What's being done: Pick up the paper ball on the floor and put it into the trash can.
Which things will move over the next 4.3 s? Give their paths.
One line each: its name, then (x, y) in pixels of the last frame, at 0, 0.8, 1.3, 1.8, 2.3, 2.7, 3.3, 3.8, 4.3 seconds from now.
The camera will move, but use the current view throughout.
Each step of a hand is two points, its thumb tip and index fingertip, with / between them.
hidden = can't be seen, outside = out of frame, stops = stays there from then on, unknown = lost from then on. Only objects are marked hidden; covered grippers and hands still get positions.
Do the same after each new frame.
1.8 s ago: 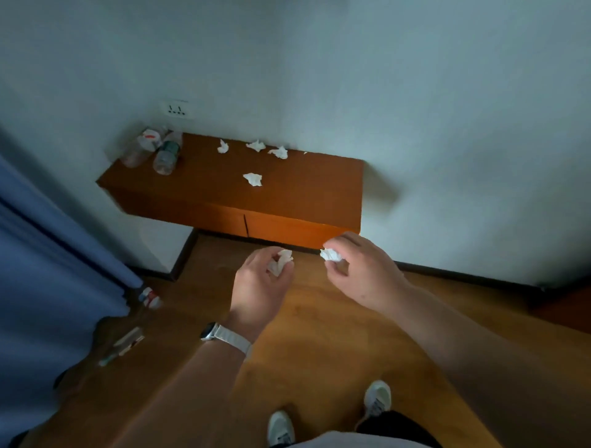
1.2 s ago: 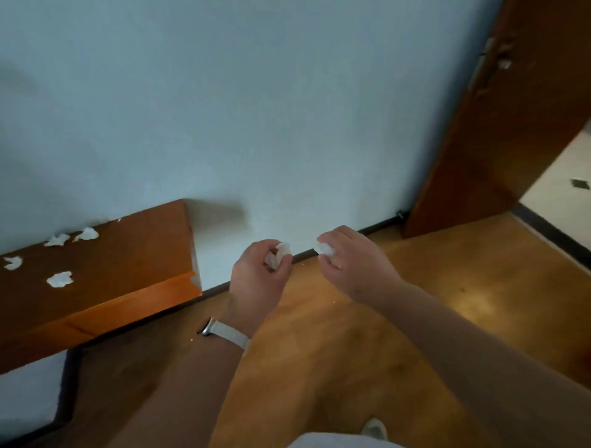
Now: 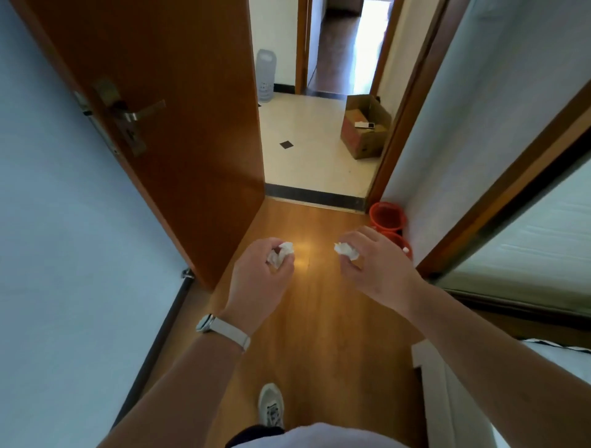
crumpled white paper ball: (281, 254) (331, 148) (392, 121) (407, 114) (399, 129) (395, 172) (386, 209) (395, 192) hidden
small white paper ball: (346, 250) (370, 163) (425, 133) (429, 131) (418, 141) (408, 182) (395, 203) (395, 203) hidden
left hand: (294, 255)/(289, 245) (340, 151)/(337, 145) (396, 123)/(395, 119) (410, 115)/(411, 115) (400, 130)/(403, 130) (396, 173)/(397, 174) (386, 209)/(390, 209) (390, 193)/(396, 192) (412, 138)/(418, 140)
right hand: (341, 257)/(336, 239) (366, 160)/(366, 151) (421, 130)/(424, 123) (427, 126)/(430, 125) (416, 138)/(420, 138) (406, 179)/(410, 179) (392, 216)/(396, 215) (398, 198)/(403, 201) (412, 140)/(419, 146)

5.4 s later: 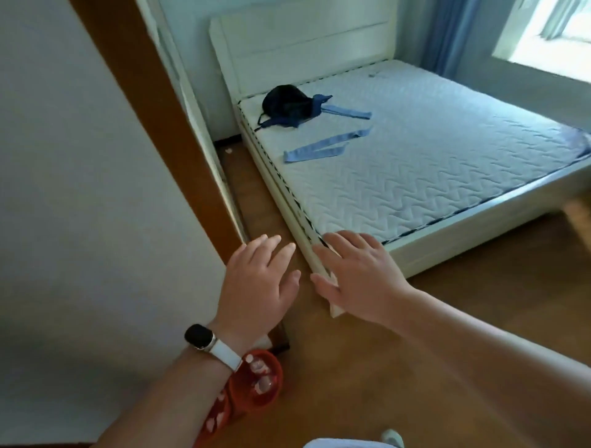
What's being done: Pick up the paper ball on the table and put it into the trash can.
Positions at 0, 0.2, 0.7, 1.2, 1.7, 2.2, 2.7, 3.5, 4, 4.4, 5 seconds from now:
left hand: (296, 269)/(290, 247) (393, 241)/(384, 218) (556, 211)/(554, 187) outside outside outside outside outside outside outside outside
right hand: (312, 274)/(316, 249) (413, 247)/(410, 224) (587, 219)/outside outside outside outside outside outside outside outside outside

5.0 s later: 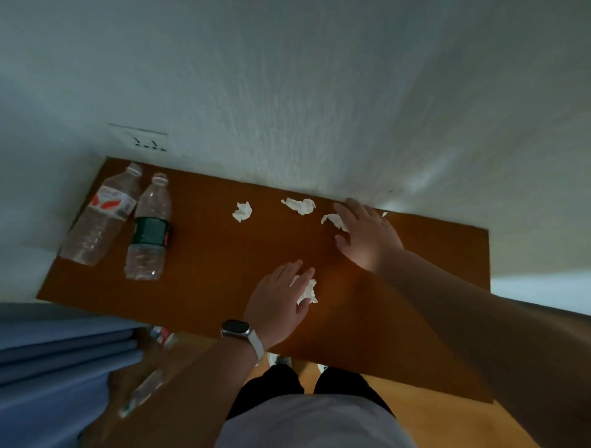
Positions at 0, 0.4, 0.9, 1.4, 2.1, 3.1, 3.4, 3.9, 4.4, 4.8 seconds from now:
large crumpled white paper ball: (308, 292) (300, 293) (312, 280) (470, 330) outside outside outside hidden hidden hidden
ragged white paper ball: (335, 221) (337, 239) (360, 254) (533, 336) outside outside outside hidden hidden hidden
left hand: (308, 299)/(311, 267) (293, 295)/(305, 275) (313, 285)/(320, 264) (470, 346)/(484, 312) outside outside outside unknown
right hand: (335, 236)/(338, 201) (343, 247)/(339, 234) (366, 265)/(364, 254) (545, 362)/(548, 344) outside outside outside unknown

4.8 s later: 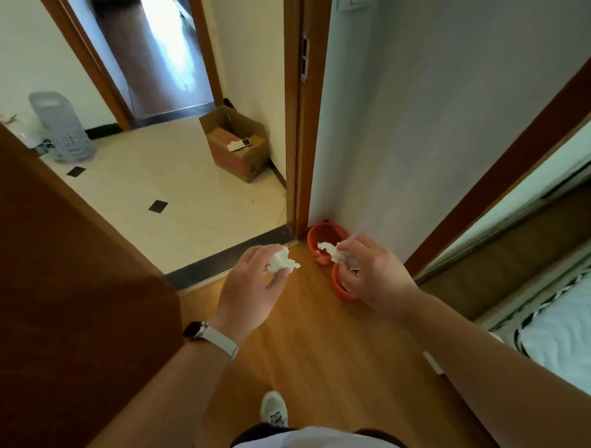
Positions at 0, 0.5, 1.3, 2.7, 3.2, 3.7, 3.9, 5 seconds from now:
large crumpled white paper ball: (282, 262) (293, 197) (338, 153) (330, 225) (330, 225) hidden hidden hidden
ragged white paper ball: (335, 253) (332, 205) (367, 175) (330, 220) (330, 220) hidden hidden hidden
left hand: (288, 271)/(280, 247) (295, 202)/(293, 188) (340, 156)/(341, 149) (326, 234)/(330, 228) (328, 196)/(334, 190) (330, 146)/(338, 142) (339, 140)/(350, 136) outside
right hand: (336, 264)/(333, 250) (334, 209)/(333, 199) (368, 173)/(370, 168) (333, 240)/(337, 240) (340, 201)/(347, 201) (336, 149)/(348, 153) (346, 136)/(361, 142) outside

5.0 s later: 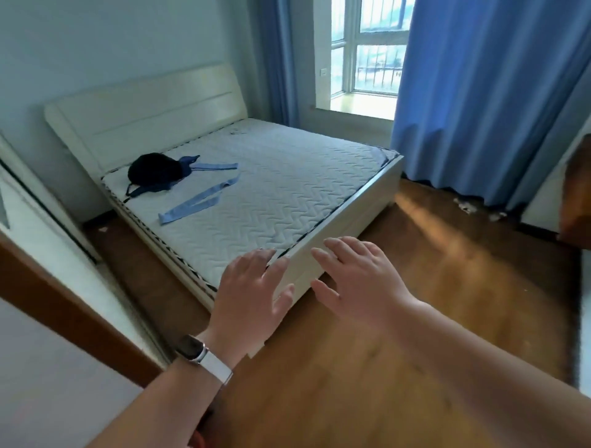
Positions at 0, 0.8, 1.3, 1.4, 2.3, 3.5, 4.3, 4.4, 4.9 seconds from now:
left hand: (287, 288)/(281, 259) (350, 187)/(353, 172) (348, 167)/(352, 156) (352, 165)/(356, 155) (467, 136)/(472, 128) (590, 118)/outside outside outside outside
right hand: (313, 281)/(318, 252) (375, 187)/(387, 175) (359, 163)/(371, 156) (361, 160)/(373, 155) (479, 138)/(489, 134) outside outside outside outside

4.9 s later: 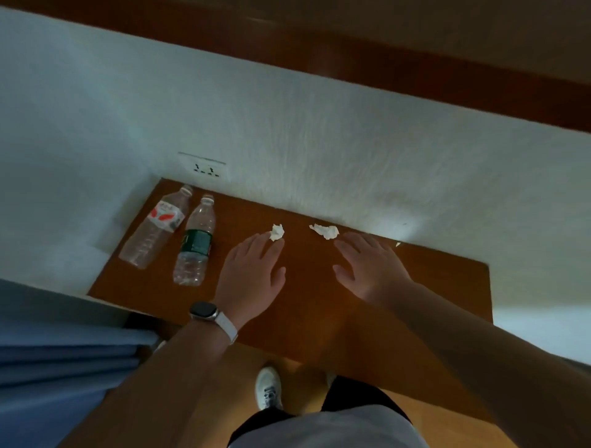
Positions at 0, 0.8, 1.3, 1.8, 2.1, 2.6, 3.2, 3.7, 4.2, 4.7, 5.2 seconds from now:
small crumpled white paper ball: (277, 232) (283, 242) (287, 264) (371, 274) (510, 322) outside outside outside outside hidden hidden
elongated white paper ball: (325, 231) (322, 238) (343, 265) (431, 283) outside outside outside outside outside hidden hidden
left hand: (281, 267)/(277, 241) (274, 249)/(283, 233) (285, 268)/(288, 258) (373, 278)/(376, 267) (512, 332)/(514, 318) outside outside outside outside unknown
right hand: (333, 266)/(337, 240) (326, 247)/(325, 231) (346, 273)/(345, 260) (432, 298)/(436, 278) outside outside outside outside outside unknown

